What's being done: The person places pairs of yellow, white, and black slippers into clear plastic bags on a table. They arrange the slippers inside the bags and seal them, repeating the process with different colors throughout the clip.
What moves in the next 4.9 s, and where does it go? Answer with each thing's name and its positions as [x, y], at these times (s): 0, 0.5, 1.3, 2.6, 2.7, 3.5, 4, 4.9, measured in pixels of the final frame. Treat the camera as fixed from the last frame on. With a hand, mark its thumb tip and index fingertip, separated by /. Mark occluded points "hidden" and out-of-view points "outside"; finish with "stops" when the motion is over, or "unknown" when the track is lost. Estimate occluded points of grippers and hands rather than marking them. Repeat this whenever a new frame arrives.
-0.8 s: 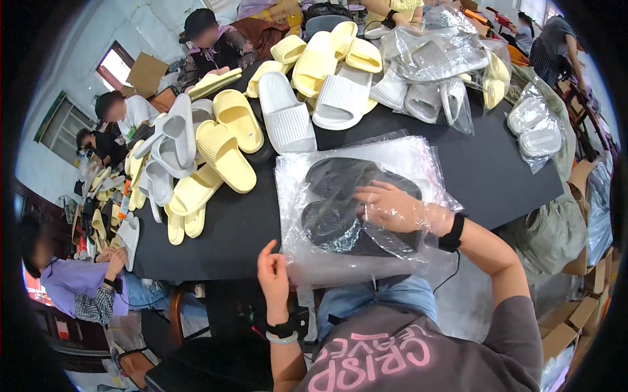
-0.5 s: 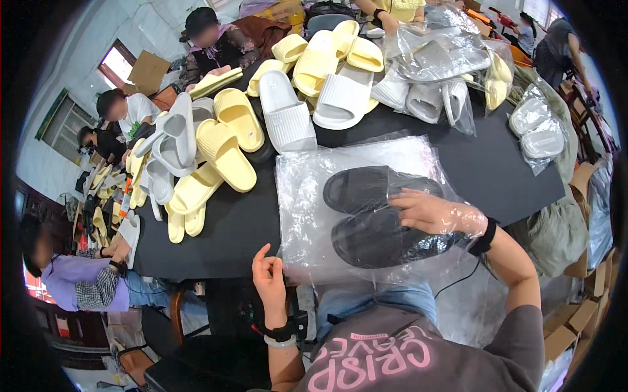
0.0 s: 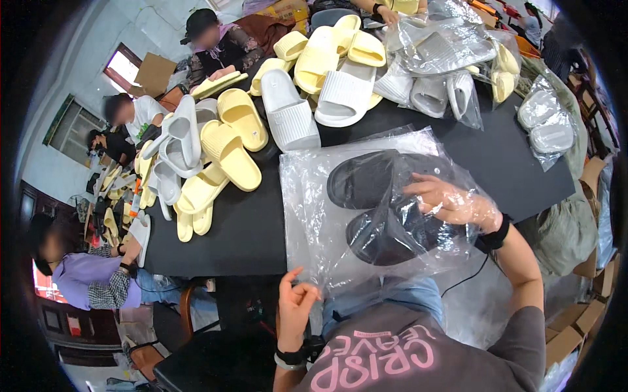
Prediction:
pair of black slippers: [388, 208] [388, 218] [383, 212] [356, 215] [356, 215] [358, 209] [242, 148] hidden
clear plastic bag: [388, 220] [390, 216] [381, 207] [368, 201] stops
left hand: [315, 289]/[301, 269] [330, 279]/[328, 267] [322, 230]/[310, 208] [305, 234]/[297, 214] [303, 235]/[296, 216] [363, 217]/[359, 196] [238, 134]/[234, 130] [292, 192]/[277, 174]
right hand: [420, 210]/[420, 210] [408, 222]/[413, 221] [401, 218]/[400, 216] [372, 236]/[369, 215] [380, 236]/[376, 213] [410, 234]/[405, 209] [405, 237]/[403, 213] [441, 208]/[452, 183]

